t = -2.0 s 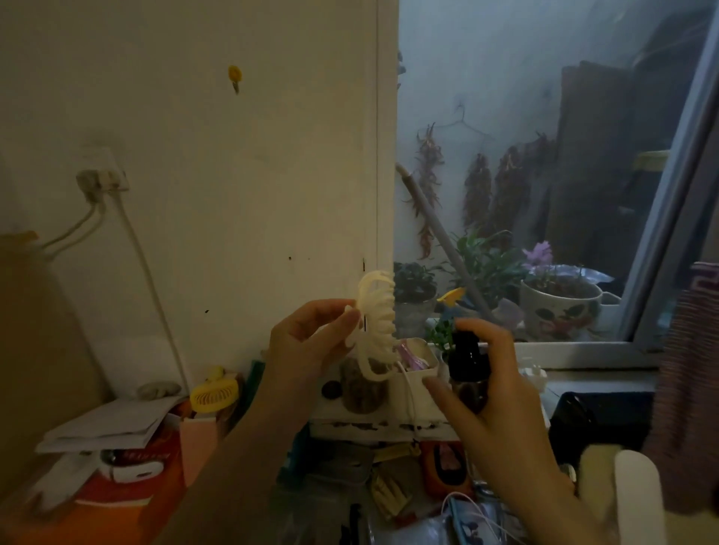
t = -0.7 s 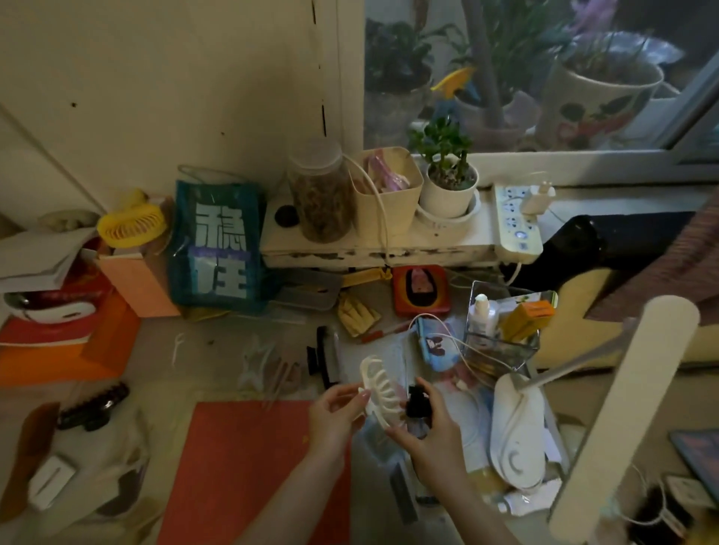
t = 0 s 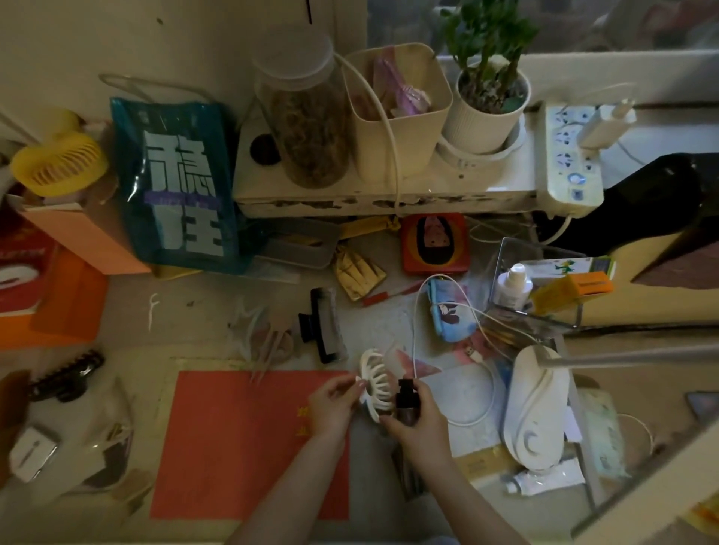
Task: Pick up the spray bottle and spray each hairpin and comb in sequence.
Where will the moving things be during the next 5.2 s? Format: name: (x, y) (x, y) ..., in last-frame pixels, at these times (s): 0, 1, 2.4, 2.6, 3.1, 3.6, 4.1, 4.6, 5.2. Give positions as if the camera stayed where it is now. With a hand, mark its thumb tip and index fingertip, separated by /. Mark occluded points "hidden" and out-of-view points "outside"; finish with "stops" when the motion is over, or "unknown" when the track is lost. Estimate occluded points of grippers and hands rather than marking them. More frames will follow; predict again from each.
spray bottle with black top: (408, 414) (418, 408) (144, 502) (148, 487) (131, 486) outside outside hidden hidden
translucent triangular hair clip: (116, 407) (116, 407) (116, 407) (117, 416) (102, 417) outside outside hidden hidden
left hand: (364, 385)/(361, 379) (348, 373)/(340, 360) (85, 468)/(90, 450) (97, 446)/(101, 431) (68, 423)/(74, 420) outside unknown
right hand: (379, 414)/(398, 382) (392, 409)/(406, 365) (124, 498)/(136, 443) (126, 483)/(149, 426) (111, 479)/(135, 425) outside unknown

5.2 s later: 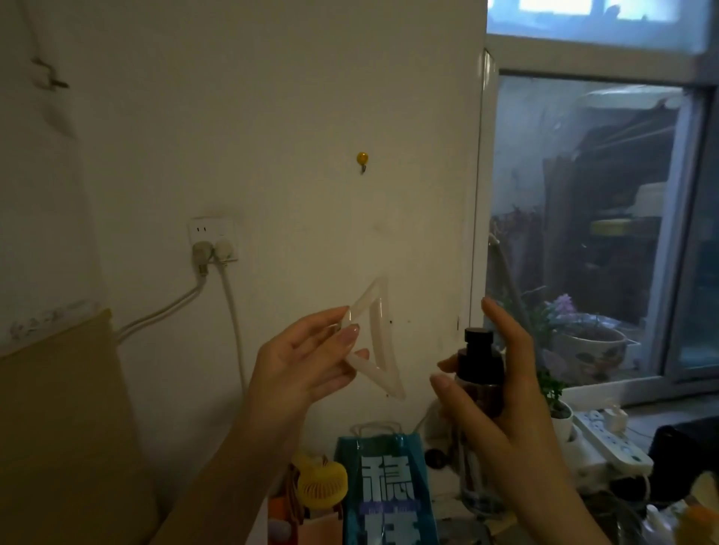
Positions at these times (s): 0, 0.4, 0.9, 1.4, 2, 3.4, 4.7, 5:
spray bottle with black top: (481, 414) (494, 385) (483, 385) (480, 433) (475, 491) outside outside outside
translucent triangular hair clip: (375, 335) (384, 318) (389, 322) (380, 328) (390, 406) outside outside outside
left hand: (351, 340)/(355, 311) (362, 323)/(361, 293) (365, 329)/(366, 297) (360, 332)/(358, 303) (370, 404)/(373, 381) outside outside outside
right hand: (438, 382)/(476, 297) (439, 371)/(463, 298) (434, 364)/(453, 333) (429, 422)/(448, 380) (416, 478)/(462, 383) outside outside outside

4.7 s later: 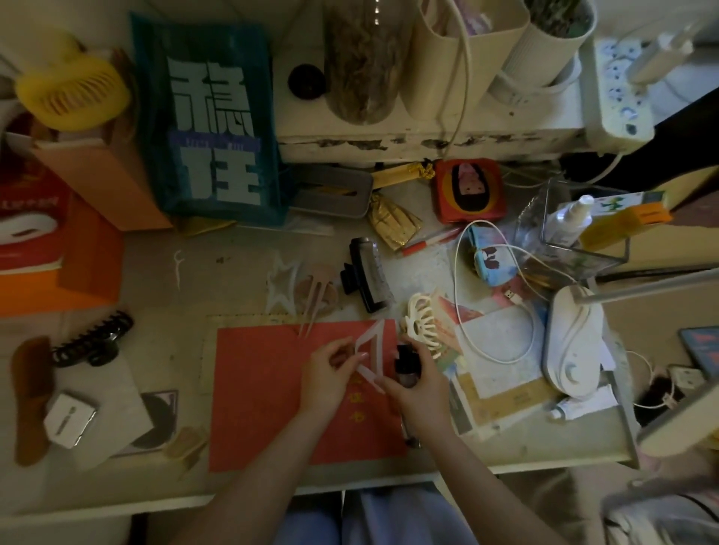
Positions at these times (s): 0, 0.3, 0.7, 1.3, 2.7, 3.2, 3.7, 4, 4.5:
spray bottle with black top: (409, 381) (408, 381) (299, 405) (122, 443) outside outside hidden hidden hidden
black claw hair clip: (92, 340) (92, 340) (92, 340) (85, 343) outside outside hidden hidden hidden
left hand: (363, 353)/(351, 334) (332, 351)/(317, 330) (188, 365)/(175, 352) (57, 372)/(48, 351) outside unknown
right hand: (372, 374)/(398, 339) (370, 376)/(392, 336) (260, 414)/(276, 359) (77, 448)/(125, 389) outside unknown

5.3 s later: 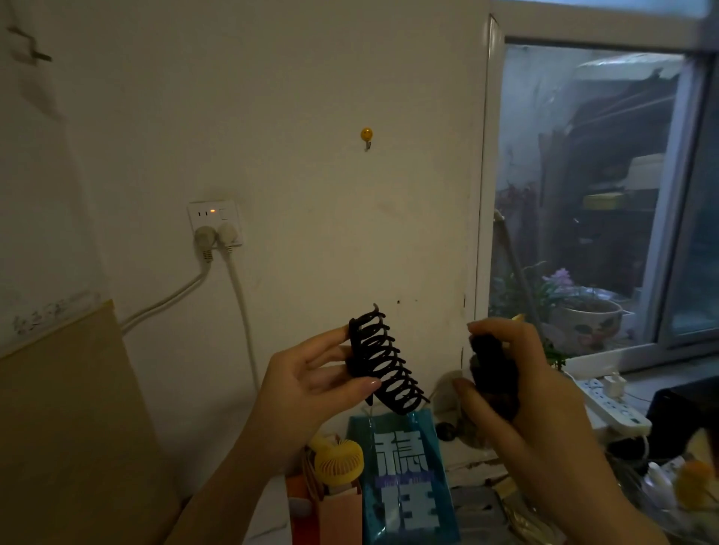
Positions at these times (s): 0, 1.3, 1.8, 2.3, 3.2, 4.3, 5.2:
spray bottle with black top: (502, 402) (482, 494) outside outside outside outside outside
black claw hair clip: (383, 361) (409, 420) (459, 490) outside outside outside outside
left hand: (371, 394)/(369, 330) (398, 439)/(384, 370) (444, 489)/(436, 427) outside/(528, 500) outside outside outside
right hand: (451, 390)/(466, 336) (426, 481)/(447, 399) outside/(489, 480) outside/(580, 544) outside outside outside

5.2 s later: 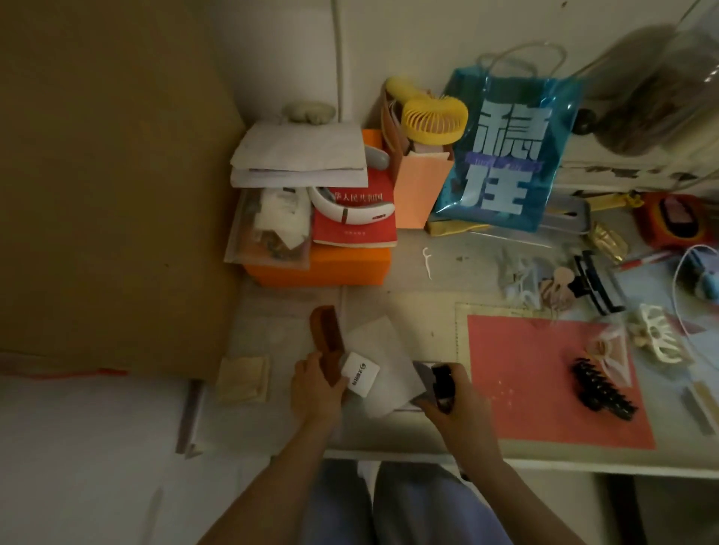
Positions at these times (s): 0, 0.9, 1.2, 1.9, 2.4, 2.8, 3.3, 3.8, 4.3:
spray bottle with black top: (446, 402) (444, 411) (492, 374) hidden hidden hidden hidden hidden hidden
brown wooden comb: (329, 348) (346, 355) (408, 280) hidden hidden hidden hidden hidden hidden
left hand: (347, 371)/(322, 354) (347, 377)/(336, 343) (394, 314)/(399, 268) unknown
right hand: (415, 396)/(430, 371) (410, 404)/(429, 371) (439, 365)/(474, 318) unknown

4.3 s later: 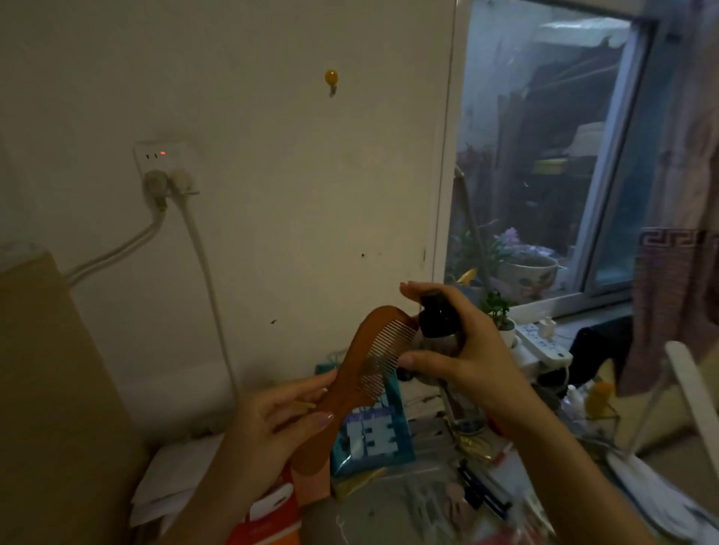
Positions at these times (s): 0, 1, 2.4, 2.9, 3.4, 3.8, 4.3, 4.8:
spray bottle with black top: (452, 357) (594, 516) outside outside outside outside outside outside
brown wooden comb: (354, 380) (519, 485) outside outside outside stops
left hand: (328, 415)/(337, 376) (488, 490)/(491, 471) outside outside outside/(536, 518) outside outside outside
right hand: (398, 357)/(406, 286) (545, 492)/(565, 443) outside/(654, 543) outside outside/(608, 504) outside outside outside

